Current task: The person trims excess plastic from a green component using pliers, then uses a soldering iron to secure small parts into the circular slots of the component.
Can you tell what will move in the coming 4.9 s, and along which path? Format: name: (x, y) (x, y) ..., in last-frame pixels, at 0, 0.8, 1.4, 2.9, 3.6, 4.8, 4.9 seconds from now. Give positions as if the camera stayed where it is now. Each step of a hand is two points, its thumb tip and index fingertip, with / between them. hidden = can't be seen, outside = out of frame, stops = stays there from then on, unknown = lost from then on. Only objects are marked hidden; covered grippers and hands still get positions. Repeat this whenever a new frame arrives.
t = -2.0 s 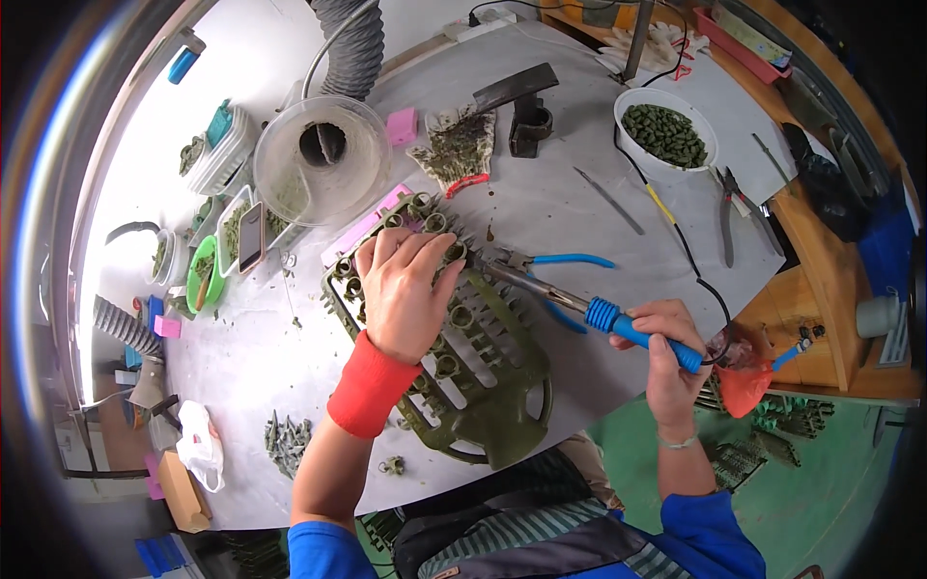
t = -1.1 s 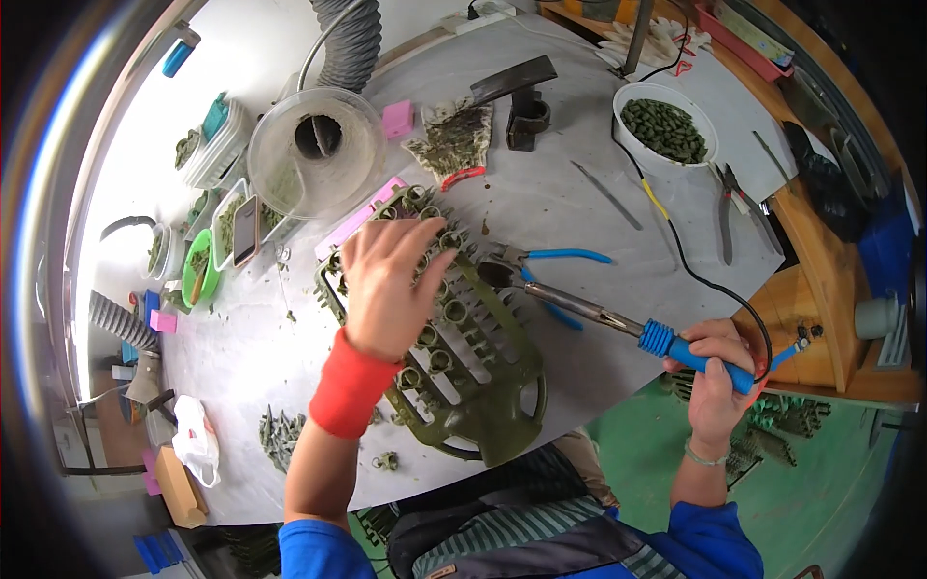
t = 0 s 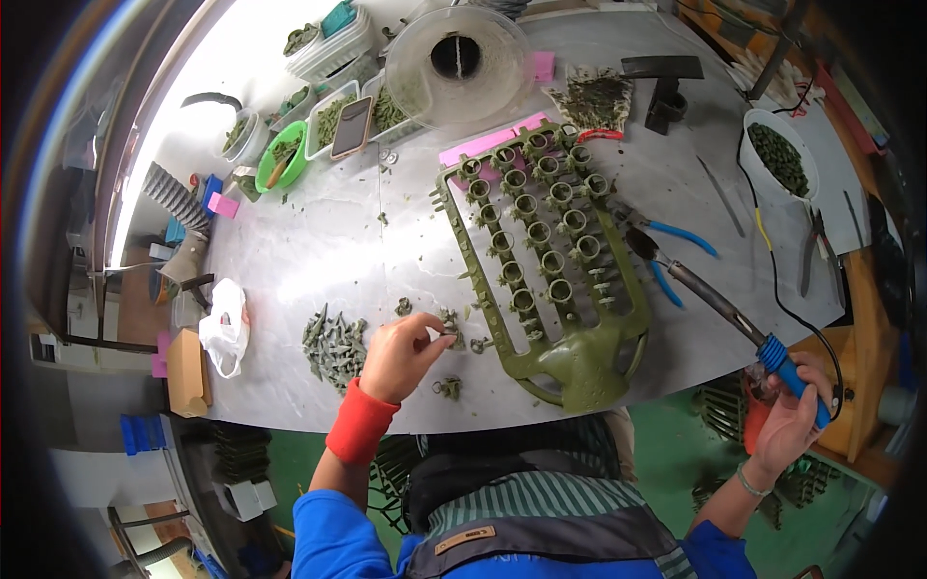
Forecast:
blue-handled soldering iron: (739, 321) (736, 327) (718, 312) (748, 340) (746, 349) (731, 341) (736, 347)
small green ring part: (450, 327) (434, 297) (605, 217) (605, 209) stops
small green ring part: (448, 314) (448, 314) (448, 314) (448, 314) (562, 276) (611, 241) (612, 239)
left hand: (444, 341)/(438, 335) (434, 314)/(438, 282) (602, 231)/(605, 204) (428, 334)/(447, 305) (555, 300)/(579, 262) (611, 253)/(614, 227) (608, 255)/(613, 228)
right hand: (810, 387)/(799, 373) (802, 384)/(792, 372) (766, 358)/(760, 345) (813, 400)/(801, 388) (805, 400)/(797, 386) (782, 388)/(777, 374) (792, 397)/(787, 383)

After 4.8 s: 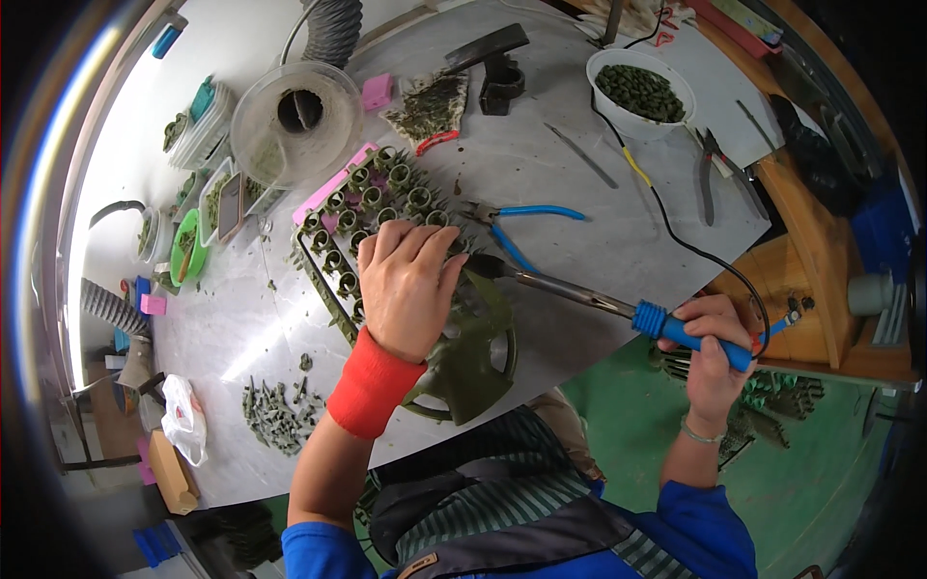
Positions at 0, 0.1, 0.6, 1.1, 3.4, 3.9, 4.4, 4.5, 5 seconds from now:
blue-handled soldering iron: (620, 307) (630, 312) (661, 312) (671, 319) (625, 76) (608, 65) (608, 84) (608, 82) (591, 77)
small green ring part: (365, 425) (365, 425) (365, 425) (365, 425) (291, 362) (291, 392) (326, 377) (328, 379) (333, 380)
left hand: (460, 258)/(453, 232) (458, 261)/(452, 233) (308, 367)/(306, 363) (372, 443)/(370, 416) (291, 376)/(277, 354) (296, 403)/(281, 387) (332, 388)/(320, 371) (333, 390)/(322, 373) (339, 390)/(328, 373)
right hand: (700, 340)/(690, 326) (718, 346)/(707, 332) (771, 349)/(752, 338) (778, 356)/(760, 346) (719, 91)/(694, 82) (700, 74)/(678, 63) (709, 92)/(690, 85) (710, 92)/(690, 86) (689, 82)/(670, 77)

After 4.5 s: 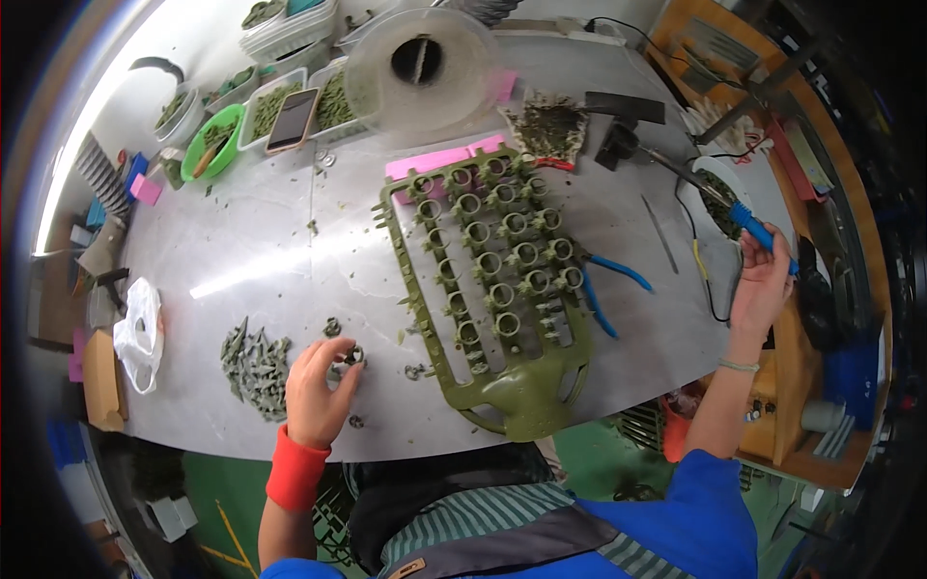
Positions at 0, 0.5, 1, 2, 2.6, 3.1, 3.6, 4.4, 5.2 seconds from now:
blue-handled soldering iron: (717, 195) (708, 185) (692, 130) (659, 118) stops
blue-handled cutting pliers: (600, 281) (600, 281) (600, 281) (600, 281) (658, 311) (606, 347) (606, 339) (581, 331) (586, 324)
small green ring part: (352, 355) (358, 357) (360, 359) (348, 336) (383, 354) stops
left hand: (356, 369)/(349, 347) (361, 370)/(356, 348) (361, 373)/(355, 352) (343, 356)/(339, 332) (372, 355)/(374, 321) (531, 352)/(543, 331) (541, 339)/(550, 325) (521, 340)/(529, 329) (529, 338)/(539, 328)
right hand: (781, 239)/(768, 226) (772, 226)/(758, 213) (753, 159)/(739, 151) (616, 316)/(635, 261) (656, 355)/(658, 304) (622, 380)/(618, 322) (626, 373)/(614, 321) (601, 362)/(601, 325) (607, 361)/(609, 311)

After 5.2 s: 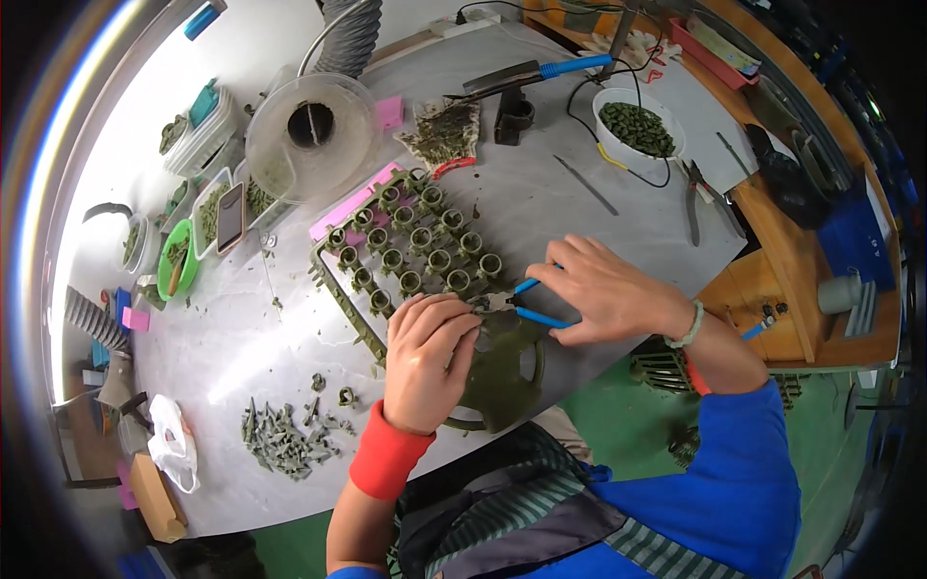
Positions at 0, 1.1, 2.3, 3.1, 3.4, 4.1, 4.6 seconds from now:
blue-handled soldering iron: (533, 75) (533, 75) (647, 160) (613, 341) (596, 340) (622, 346) (644, 342)
blue-handled cutting pliers: (524, 301) (612, 264) (596, 266) stops
small green ring part: (317, 382) (317, 382) hidden (473, 304) stops
left hand: (469, 335)/(473, 322) (336, 371)/(319, 350) (474, 326)/(470, 298) (470, 319)/(466, 293) (470, 316)/(467, 291) (474, 316)/(466, 291) (319, 377)/(310, 364)
right hand: (565, 328)/(547, 280) (626, 292)/(622, 247) (720, 182)/(700, 172) (677, 358)/(665, 353) (656, 357)/(645, 351) (697, 358)/(682, 355) (727, 349)/(709, 346)

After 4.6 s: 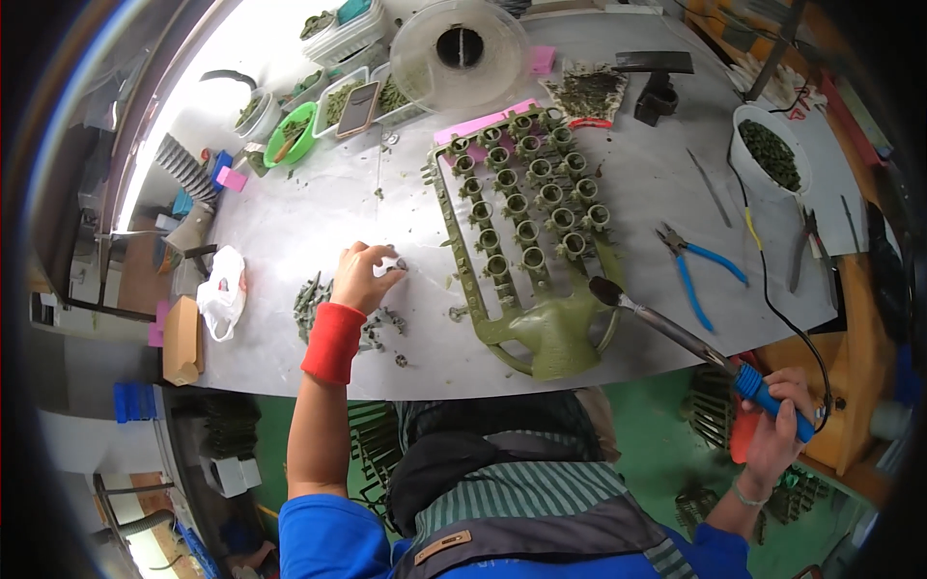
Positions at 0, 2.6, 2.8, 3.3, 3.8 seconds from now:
blue-handled soldering iron: (714, 358) (782, 344) (778, 351) (748, 369) (696, 370)
right hand: (786, 401)/(771, 392) (831, 429)/(819, 409) (826, 429)/(816, 406) (809, 454)/(800, 435) (762, 424)/(751, 411)

